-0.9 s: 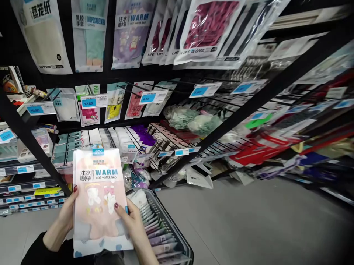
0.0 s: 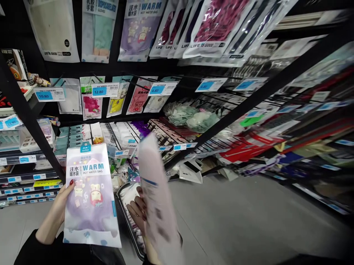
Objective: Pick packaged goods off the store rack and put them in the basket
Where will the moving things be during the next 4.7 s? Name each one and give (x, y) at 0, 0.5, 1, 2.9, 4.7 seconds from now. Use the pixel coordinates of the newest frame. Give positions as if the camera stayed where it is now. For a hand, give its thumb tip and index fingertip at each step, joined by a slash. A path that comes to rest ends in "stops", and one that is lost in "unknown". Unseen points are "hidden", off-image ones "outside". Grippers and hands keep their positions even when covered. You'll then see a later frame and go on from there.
pink hot water bag pack: (158, 202) (150, 195) (136, 204) (128, 186) (83, 200)
purple hot water bag pack: (91, 196) (87, 198) (85, 197) (91, 204) (127, 203)
left hand: (77, 183)/(78, 180) (75, 187)/(75, 180) (74, 187)/(73, 180) (82, 186)/(92, 186) (76, 191)/(78, 185)
right hand: (144, 194)/(138, 195) (129, 198)/(125, 203) (153, 200)/(145, 203) (151, 188)/(146, 195) (151, 191)/(147, 198)

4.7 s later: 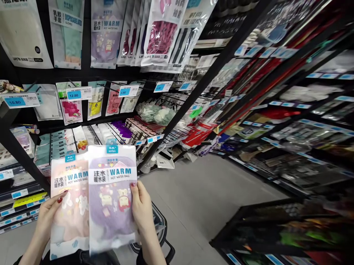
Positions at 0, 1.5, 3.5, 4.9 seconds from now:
pink hot water bag pack: (70, 206) (90, 203) hidden (80, 208)
purple hot water bag pack: (113, 197) (115, 213) (84, 207) (143, 209)
left hand: (62, 198)/(63, 193) (76, 193)/(77, 190) (70, 190)/(72, 190) (69, 196)/(68, 189)
right hand: (131, 181)/(129, 189) (120, 187)/(116, 188) (116, 182)/(113, 187) (150, 194)/(149, 188)

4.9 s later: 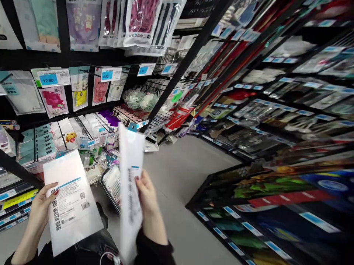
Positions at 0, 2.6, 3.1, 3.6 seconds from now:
pink hot water bag pack: (71, 201) hidden hidden (135, 181)
purple hot water bag pack: (131, 191) (143, 193) (137, 197) (141, 191)
right hand: (136, 177)/(134, 172) (140, 196)/(143, 197) (137, 200)/(139, 200) (134, 193)/(135, 195)

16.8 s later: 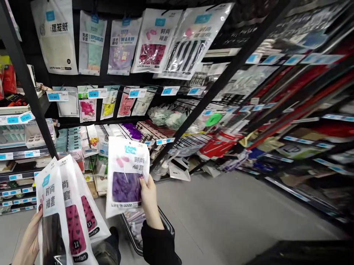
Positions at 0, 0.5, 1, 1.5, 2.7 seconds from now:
black sleeve covers pack: (51, 225) (73, 223) (68, 239) (76, 234) (157, 203)
pink sleeve covers pack: (73, 217) (98, 211) (90, 237) hidden hidden
purple sleeve covers pack: (127, 177) (105, 207) (101, 223) hidden hidden
left hand: (49, 208)/(48, 200) (59, 211)/(59, 205) (65, 219)/(65, 218) (70, 213)/(70, 213) unknown
right hand: (140, 175)/(136, 171) (102, 203)/(97, 194) (99, 219)/(91, 206) (91, 224)/(98, 224) (133, 186)/(128, 182)

